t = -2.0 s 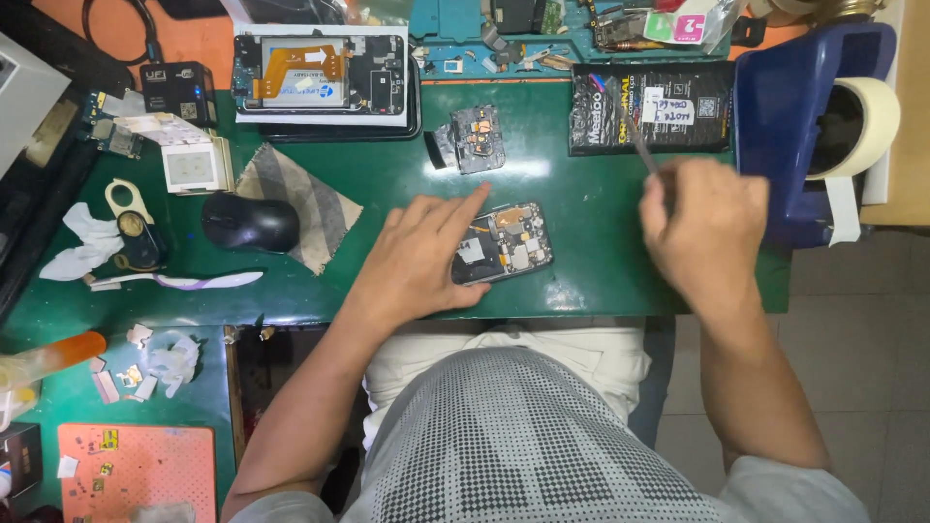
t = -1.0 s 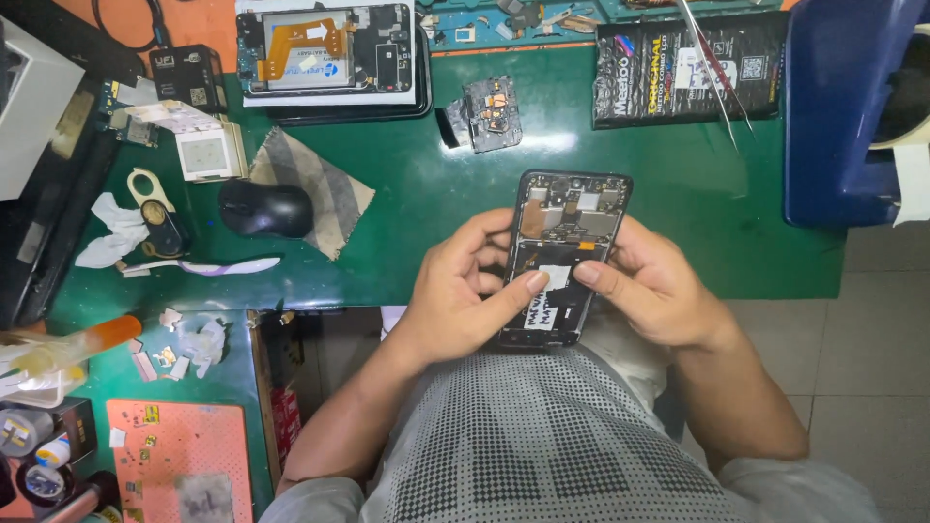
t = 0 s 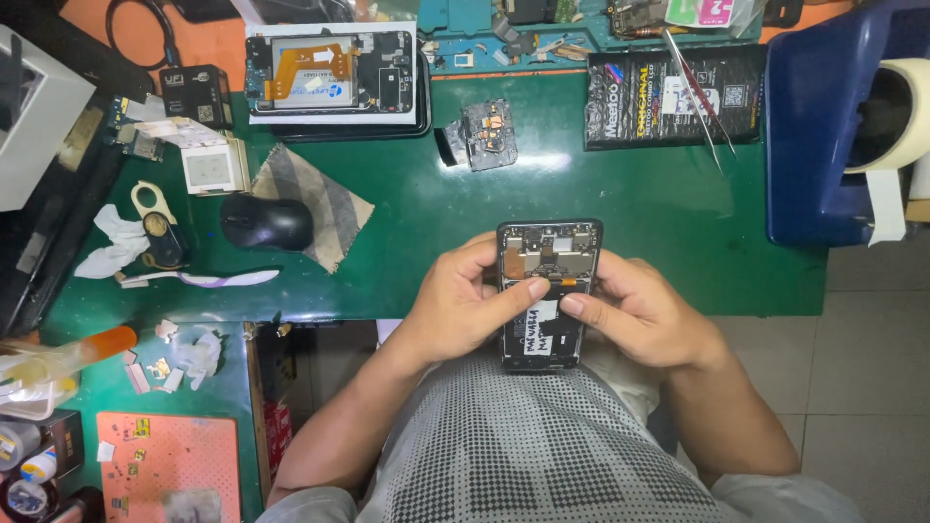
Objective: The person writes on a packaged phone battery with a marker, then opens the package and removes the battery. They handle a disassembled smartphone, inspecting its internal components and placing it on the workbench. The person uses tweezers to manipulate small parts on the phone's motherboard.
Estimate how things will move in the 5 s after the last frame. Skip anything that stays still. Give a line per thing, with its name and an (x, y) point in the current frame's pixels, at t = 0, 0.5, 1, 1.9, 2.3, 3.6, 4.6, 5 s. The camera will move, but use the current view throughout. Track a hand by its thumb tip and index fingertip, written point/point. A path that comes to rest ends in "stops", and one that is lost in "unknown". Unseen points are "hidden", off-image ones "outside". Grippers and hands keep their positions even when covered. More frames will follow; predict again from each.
opened black smartphone with white label: (546, 296) (550, 301) (555, 311) (552, 302) (559, 301) (539, 248) (547, 251) (526, 249)
left hand: (545, 284)/(544, 263) (546, 288)/(545, 268) (546, 312)/(539, 297) (534, 328)/(550, 299) (538, 324)/(554, 300) (508, 297)/(457, 181) (539, 237)/(537, 222) (512, 232)/(510, 229)
right hand: (566, 298)/(542, 277) (566, 306)/(543, 282) (572, 308)/(552, 290) (543, 320)/(551, 304) (542, 314)/(551, 303) (561, 322)/(593, 217) (567, 248)/(518, 258) (565, 245)/(510, 257)

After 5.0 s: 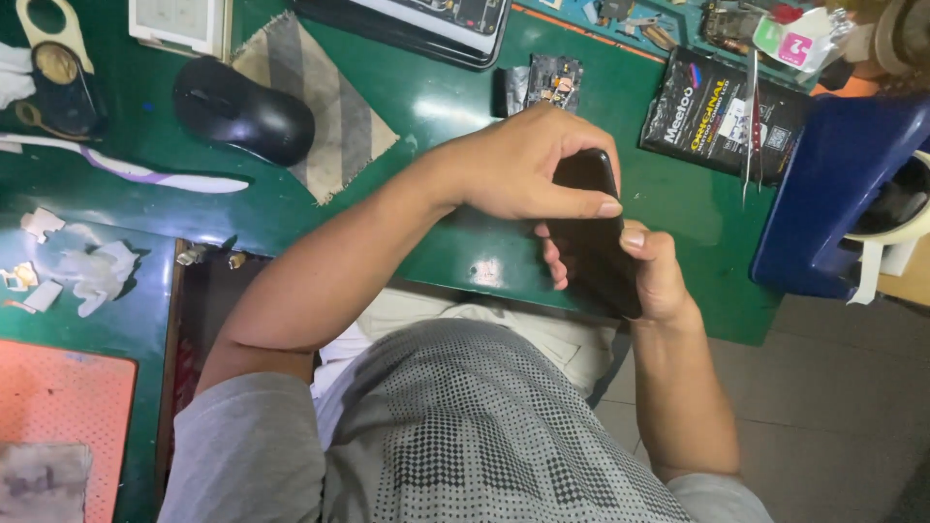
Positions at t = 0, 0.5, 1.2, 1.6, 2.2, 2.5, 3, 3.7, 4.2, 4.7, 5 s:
opened black smartphone with white label: (596, 237) (589, 238) (589, 238) (590, 238) (590, 238) (590, 238) (592, 238) (606, 178) (635, 162) (641, 93) (639, 84)
left hand: (612, 218)/(606, 213) (610, 213)/(598, 209) (610, 212)/(598, 209) (608, 211)/(598, 209) (609, 211)/(600, 209) (611, 213)/(600, 210) (612, 212)/(602, 207) (619, 112)/(639, 37) (644, 179)/(659, 133) (662, 80)/(688, 45) (648, 95)/(668, 51)
right hand: (627, 242)/(551, 237) (622, 240)/(548, 223) (622, 242)/(550, 231) (621, 242)/(550, 229) (621, 244)/(550, 234) (621, 242)/(550, 233) (623, 242)/(551, 235) (651, 224)/(584, 188) (658, 226)/(606, 191) (667, 121)/(650, 167) (664, 122)/(647, 171)

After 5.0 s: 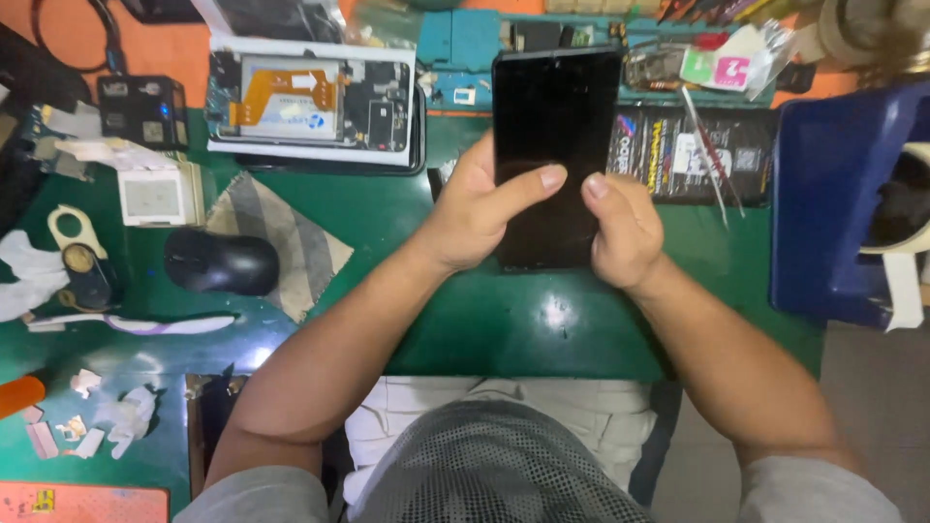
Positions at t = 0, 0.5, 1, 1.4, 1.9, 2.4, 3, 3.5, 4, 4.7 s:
opened black smartphone with white label: (554, 157) (558, 157) (559, 158) (577, 157) (513, 175) (523, 194) (557, 210) (566, 214) (580, 226) (588, 232)
left hand: (553, 171)/(559, 128) (548, 173)/(559, 138) (534, 169)/(553, 138) (553, 166)/(546, 93) (453, 120)/(577, 81) (485, 125)/(615, 120) (498, 158)/(635, 150) (519, 165)/(636, 166) (549, 187)/(635, 195) (569, 205)/(641, 192)
right hand: (599, 181)/(600, 229) (595, 177)/(609, 222) (587, 193)/(580, 235) (598, 208)/(600, 231) (540, 307)/(555, 193) (576, 323)/(569, 237) (597, 361)/(590, 316) (585, 365)/(582, 317) (583, 369)/(582, 318) (614, 371)/(594, 323)

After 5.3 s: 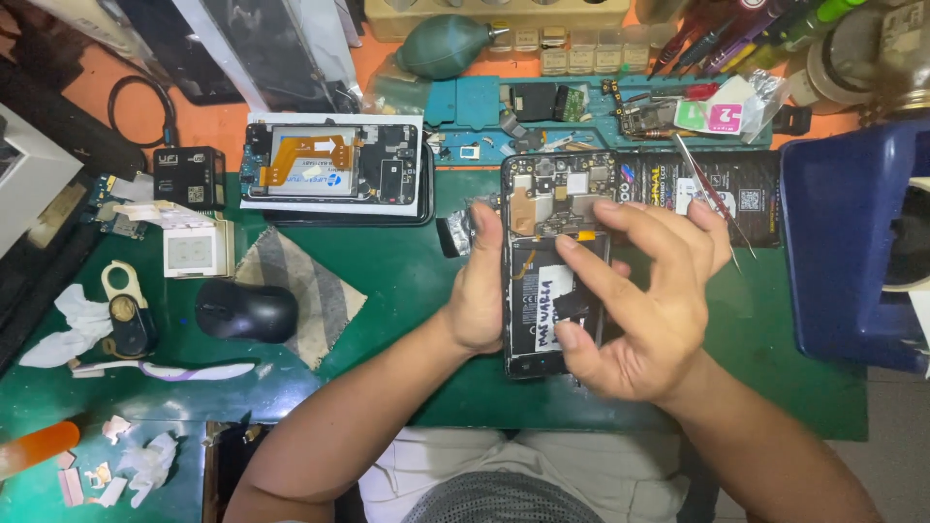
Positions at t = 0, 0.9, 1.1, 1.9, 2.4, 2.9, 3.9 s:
opened black smartphone with white label: (557, 264) (565, 278) (563, 275) (531, 249) (516, 239) (501, 238) (504, 332)
left hand: (479, 205)/(593, 197) (505, 230)/(609, 224) (490, 220)/(596, 233) (440, 184)/(598, 209) (426, 186)/(572, 184) (405, 190)/(551, 175) (471, 389)/(436, 291)
right hand: (570, 327)/(563, 248) (531, 374)/(518, 282) (572, 358)/(565, 271) (637, 262)/(640, 236) outside (859, 422)/(881, 414) (569, 369)/(571, 297)

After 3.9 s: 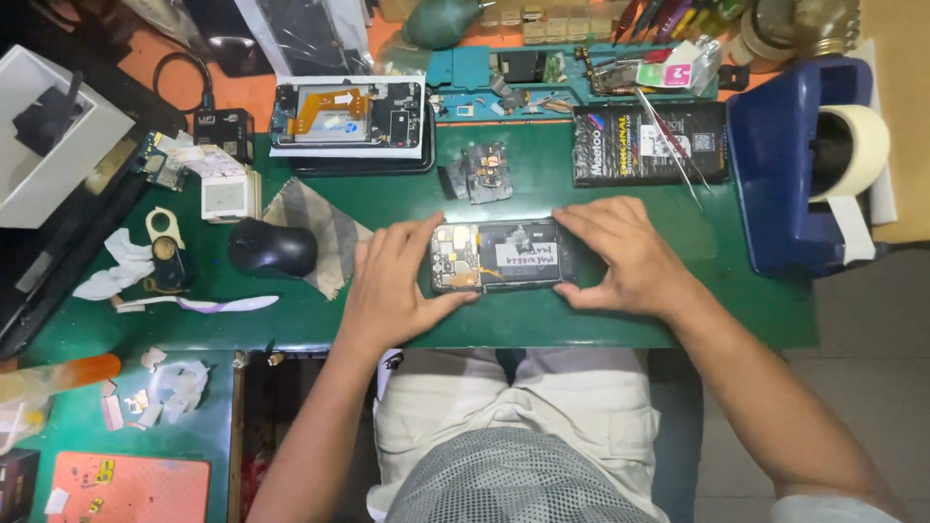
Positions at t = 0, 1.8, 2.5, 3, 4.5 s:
thin precision screwdriver: hidden hidden (588, 218) (583, 218) (567, 237)
left hand: (474, 305)/(444, 219) (465, 286)/(434, 214) (468, 297)/(428, 205) (468, 296)/(426, 203) (537, 227)/(555, 221)
right hand: (557, 287)/(556, 222) (767, 31)/(781, 73) (590, 229)/(598, 186) (580, 232)/(587, 191) (571, 236)/(634, 247)

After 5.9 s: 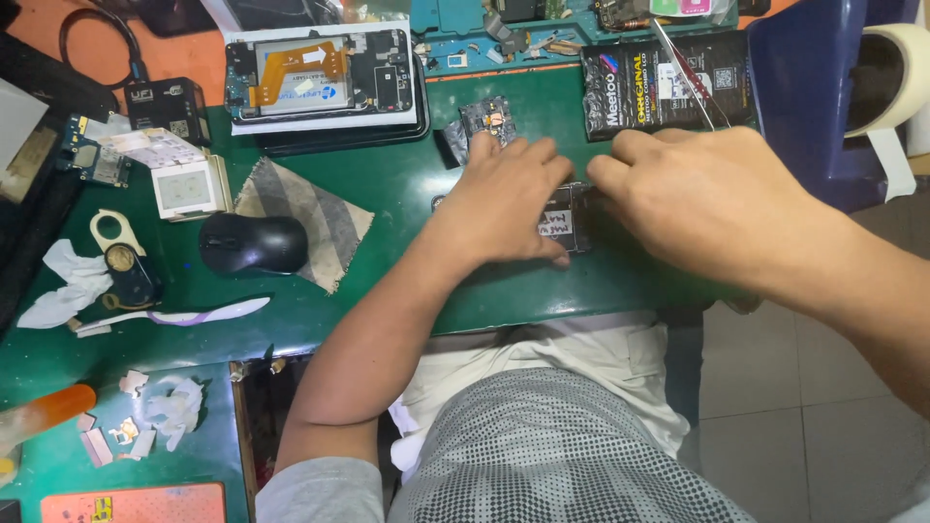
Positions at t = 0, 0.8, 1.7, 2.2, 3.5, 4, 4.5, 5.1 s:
opened black smartphone with white label: (552, 221) (514, 225) (514, 225) (540, 232) (481, 224) (480, 227) (469, 221) (518, 225)
thin precision screwdriver: (593, 192) (607, 187) (609, 190) (630, 185) (716, 236) stops
left hand: (564, 268)/(555, 187) (496, 161)/(512, 62) (531, 175)/(562, 109) (576, 203)/(564, 198) (572, 192)/(574, 205) (575, 198)/(571, 201) (558, 197)/(559, 190) (501, 116)/(489, 122)
right hand: (626, 192)/(634, 189) (596, 194)/(656, 177) (601, 212)/(648, 176) (638, 188)/(685, 198) (715, 238)/(727, 228) stops

